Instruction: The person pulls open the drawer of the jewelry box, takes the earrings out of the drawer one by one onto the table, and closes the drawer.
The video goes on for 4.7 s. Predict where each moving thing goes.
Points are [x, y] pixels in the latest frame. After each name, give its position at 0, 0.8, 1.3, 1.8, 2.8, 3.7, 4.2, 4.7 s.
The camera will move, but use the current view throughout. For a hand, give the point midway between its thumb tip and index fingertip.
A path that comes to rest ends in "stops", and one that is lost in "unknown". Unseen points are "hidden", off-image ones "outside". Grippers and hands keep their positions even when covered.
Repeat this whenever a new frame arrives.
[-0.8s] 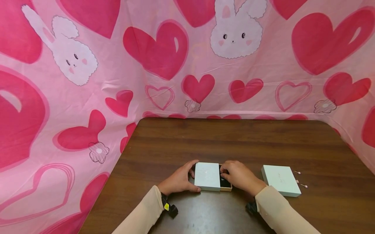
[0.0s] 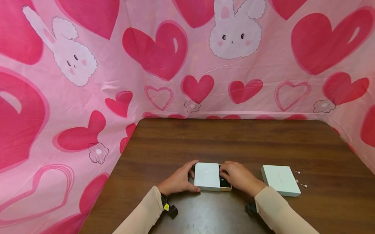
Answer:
right hand: [220, 177] [222, 176] [223, 173] [224, 175] [223, 174] [224, 175] [225, 172] [229, 169]

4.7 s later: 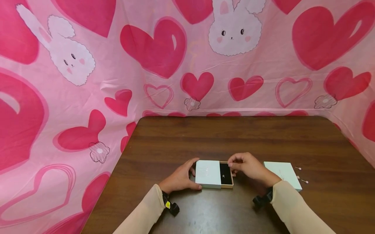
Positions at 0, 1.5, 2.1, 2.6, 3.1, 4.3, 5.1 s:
small silver earring: [230, 165] [239, 163] [239, 164] [238, 166] [238, 166] [238, 166] hidden
right hand: [229, 167] [240, 164] [241, 165] [240, 166] [240, 167] [239, 164] [227, 175]

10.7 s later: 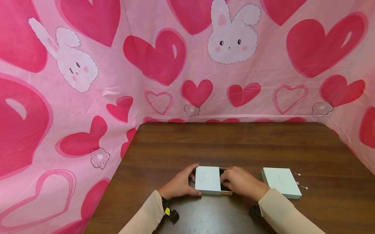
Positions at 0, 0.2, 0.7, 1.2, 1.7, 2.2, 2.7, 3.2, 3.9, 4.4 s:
small silver earring: hidden hidden [224, 178] [225, 176] [226, 174] [229, 171] [232, 170] [239, 170] [242, 174] [242, 179]
right hand: [224, 187] [223, 187] [224, 183] [226, 178] [226, 176] [229, 174] [233, 171] [240, 170] [243, 175] [243, 180]

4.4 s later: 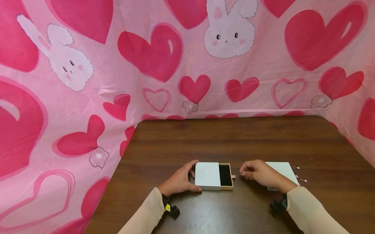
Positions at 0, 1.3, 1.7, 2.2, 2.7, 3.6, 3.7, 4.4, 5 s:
right hand: [242, 176] [240, 181] [240, 182] [240, 182] [240, 181] [236, 176] stops

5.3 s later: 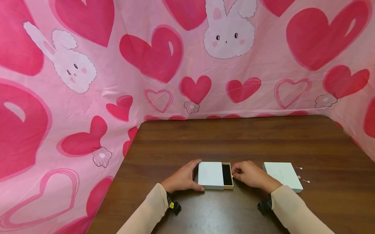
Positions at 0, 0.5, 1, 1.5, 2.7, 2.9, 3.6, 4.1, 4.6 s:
mint sliding jewelry box: [211, 175] [213, 175] [214, 175] [216, 174] [219, 175] stops
left hand: [204, 176] [206, 176] [206, 176] [209, 175] [212, 175] stops

